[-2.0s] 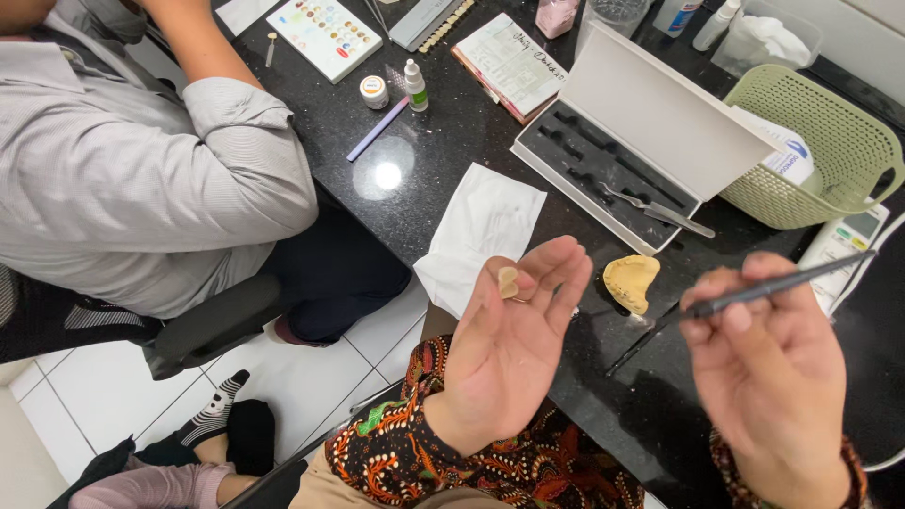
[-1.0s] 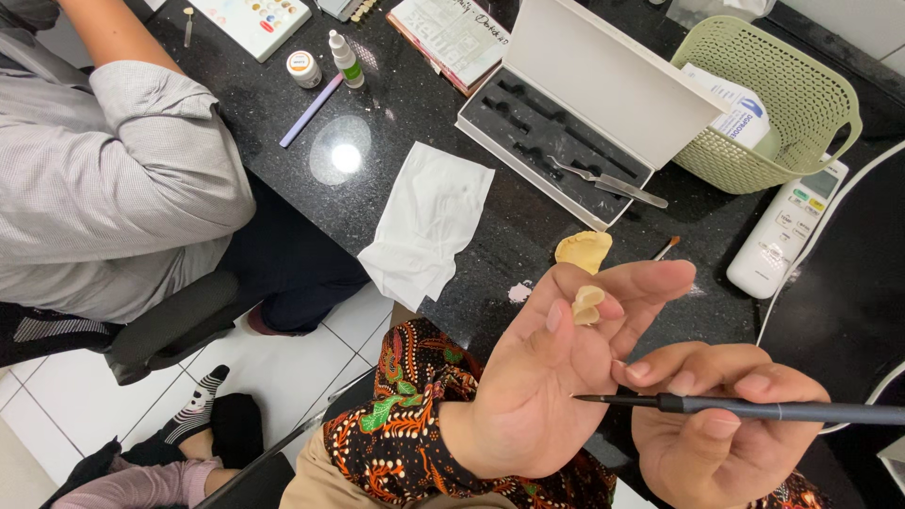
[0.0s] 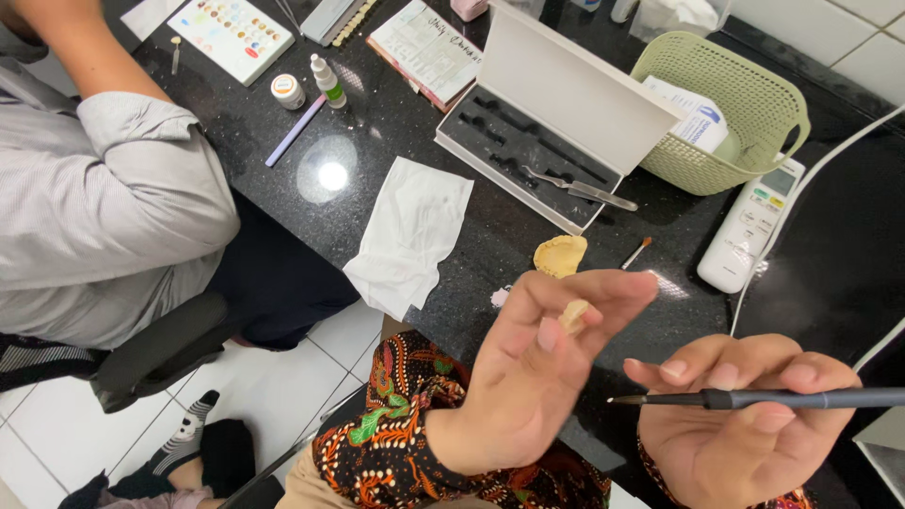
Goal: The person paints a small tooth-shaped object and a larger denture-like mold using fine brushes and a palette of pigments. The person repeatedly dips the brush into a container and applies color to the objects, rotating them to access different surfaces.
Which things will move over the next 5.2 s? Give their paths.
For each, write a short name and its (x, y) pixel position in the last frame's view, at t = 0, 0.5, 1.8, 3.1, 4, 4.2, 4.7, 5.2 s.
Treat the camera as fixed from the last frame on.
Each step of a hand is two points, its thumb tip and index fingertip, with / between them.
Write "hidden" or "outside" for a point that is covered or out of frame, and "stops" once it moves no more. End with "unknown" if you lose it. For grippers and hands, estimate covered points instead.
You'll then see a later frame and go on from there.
small ivory dental crown: (573, 315) (612, 387) (625, 410) (619, 405) (626, 403) stops
thick gray-handled fine brush: (778, 399) (844, 354) (840, 321) (837, 395) (824, 397) stops
left hand: (552, 327)/(579, 320) (608, 412)/(600, 378) (617, 421)/(619, 408) (604, 400)/(608, 405) (611, 399)/(613, 402) stops
right hand: (767, 403)/(768, 385) (834, 360)/(803, 336) (827, 343)/(763, 328) (855, 407)/(787, 380) (847, 408)/(789, 370) (848, 412)/(788, 371) (853, 418)/(796, 376) (850, 419)/(797, 376)

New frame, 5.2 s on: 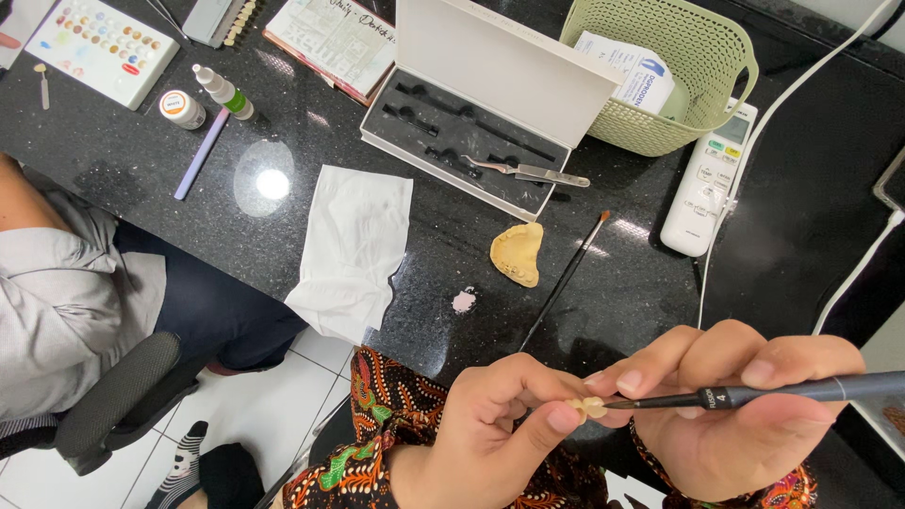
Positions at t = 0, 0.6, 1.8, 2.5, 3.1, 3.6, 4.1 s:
small ivory dental crown: (588, 407) (589, 407) (579, 371) (592, 392) (593, 395) (576, 388) (416, 288)
thick gray-handled fine brush: (785, 392) (784, 387) (820, 351) (802, 373) (800, 378) (801, 335) (617, 317)
left hand: (568, 410)/(575, 406) (566, 407)/(573, 407) (570, 383)/(577, 367) (570, 395)/(581, 385) (570, 397)/(583, 388) (563, 401)/(567, 383) (418, 300)/(418, 288)
right hand: (814, 411)/(757, 361) (810, 409)/(753, 358) (787, 372)/(730, 353) (765, 391)/(709, 355) (757, 395)/(715, 358) (785, 351)/(738, 332) (543, 300)/(547, 285)

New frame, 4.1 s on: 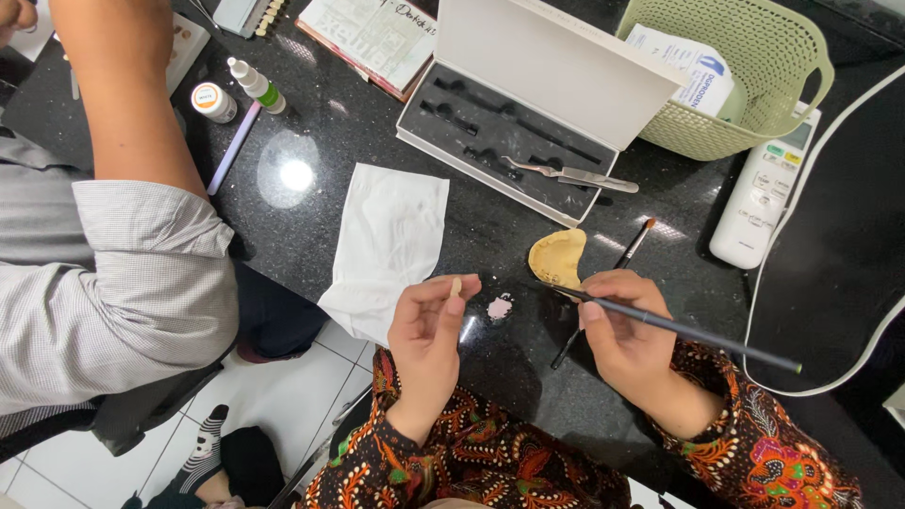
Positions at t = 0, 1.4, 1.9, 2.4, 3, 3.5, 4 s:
small ivory dental crown: (455, 287) (470, 287) (471, 287) (566, 369) (610, 419) (623, 430) (627, 437)
thick gray-handled fine brush: (672, 327) (614, 346) (631, 341) (750, 312) (808, 343) (821, 345) (819, 341)
left hand: (457, 299)/(457, 286) (469, 298)/(469, 286) (471, 300)/(470, 287) (560, 386)/(558, 362) (608, 442)/(602, 409) (618, 453)/(611, 426) (618, 461)/(615, 433)
right hand: (589, 304)/(595, 288) (547, 325)/(551, 313) (561, 321)/(564, 310) (713, 346)/(670, 341) (751, 381)/(703, 374) (762, 381)/(717, 373) (766, 384)/(716, 385)

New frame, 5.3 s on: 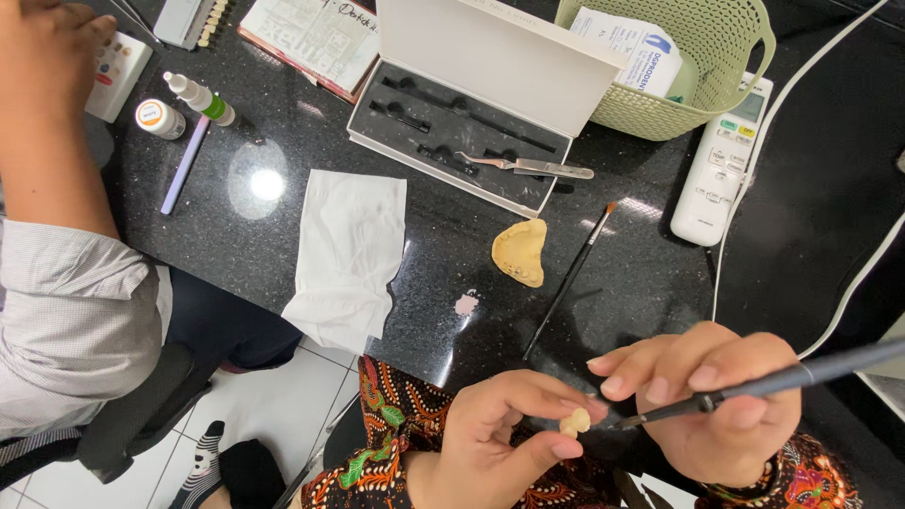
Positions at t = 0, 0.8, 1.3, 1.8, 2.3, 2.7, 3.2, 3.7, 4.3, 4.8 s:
small ivory dental crown: (575, 421) (551, 405) (553, 406) (555, 407) (553, 406) (551, 402) (421, 281) (428, 288) stops
thick gray-handled fine brush: (792, 378) (609, 468) (609, 466) (616, 468) (616, 467) (655, 471) (595, 340) (579, 332) (577, 330) (595, 322)
left hand: (572, 445)/(563, 413) (554, 422)/(534, 398) (556, 422)/(536, 399) (558, 422)/(539, 399) (556, 422)/(536, 398) (550, 416)/(537, 395) (423, 291)/(423, 281) (430, 300)/(427, 291) stops
right hand: (759, 401)/(703, 374) (588, 455)/(619, 450) (613, 456)/(613, 432) (627, 461)/(616, 429) (624, 461)/(616, 434) (623, 454)/(663, 433) (526, 321)/(529, 312) (519, 316)/(521, 307) (516, 317)/(517, 304) (534, 311)/(532, 298)

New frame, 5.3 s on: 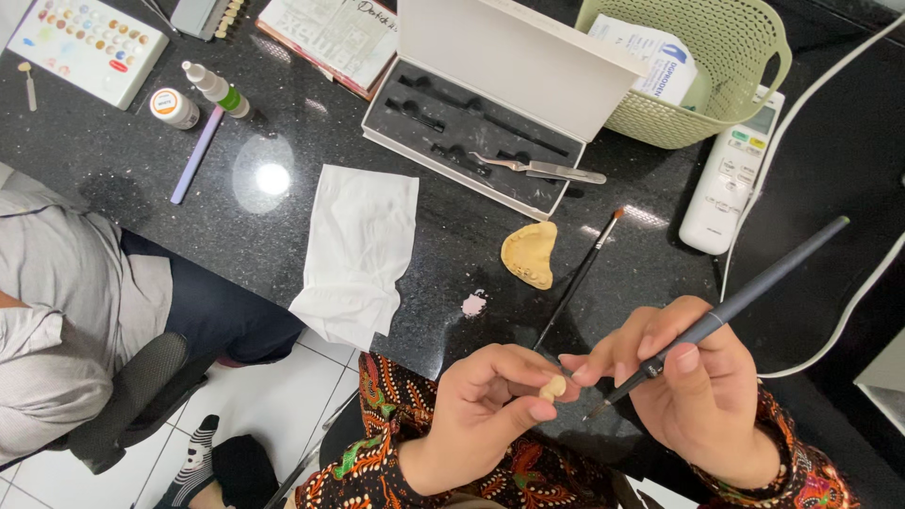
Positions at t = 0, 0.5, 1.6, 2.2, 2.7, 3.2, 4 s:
small ivory dental crown: (553, 387) (582, 423) (589, 430) stops
thick gray-handled fine brush: (725, 311) (752, 321) (774, 331) (777, 331) (777, 329) (783, 327) (812, 400)
left hand: (547, 406)/(540, 383) (572, 437)/(565, 413) (582, 446)/(578, 421) (585, 446)/(581, 422) (587, 448)/(581, 423) stops
right hand: (688, 349)/(649, 347) (707, 358)/(668, 358) (727, 373)/(681, 373) (725, 372)/(680, 372) (728, 369)/(683, 372) (737, 366)/(691, 370) (779, 428)/(725, 400)

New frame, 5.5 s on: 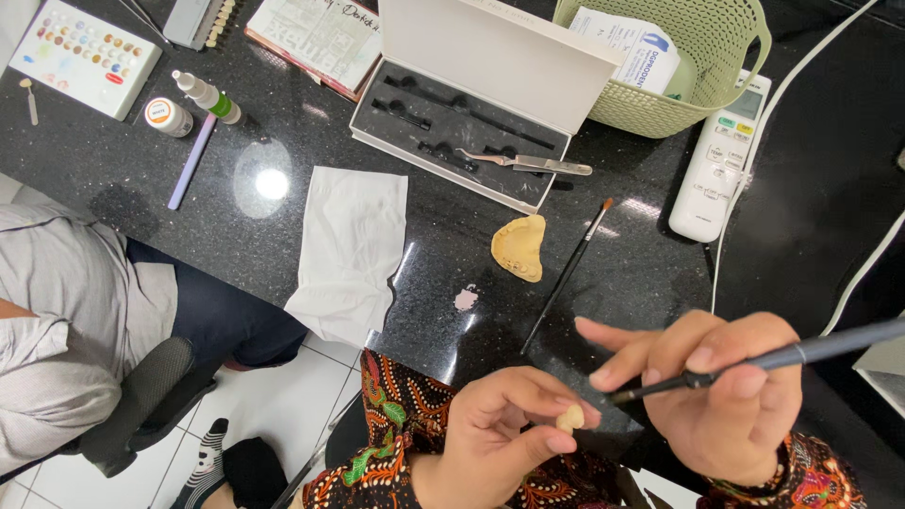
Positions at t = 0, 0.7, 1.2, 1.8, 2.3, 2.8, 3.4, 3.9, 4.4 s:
small ivory dental crown: (570, 418) (444, 286) (447, 287) (450, 287) (451, 290) (556, 391) (575, 421) stops
thick gray-handled fine brush: (778, 359) (587, 321) (582, 322) (581, 323) (608, 294) (702, 297) stops
left hand: (567, 440)/(556, 416) (445, 299)/(441, 288) (447, 300)/(441, 288) (450, 302)/(446, 288) (450, 304)/(449, 292) (548, 408)/(542, 387) (570, 441)/(564, 414) stops
right hand: (754, 373)/(700, 360) (528, 313)/(527, 300) (523, 313)/(522, 300) (523, 315)/(520, 301) (557, 303)/(551, 286) (660, 346)/(633, 343) (659, 354)/(634, 357) stops

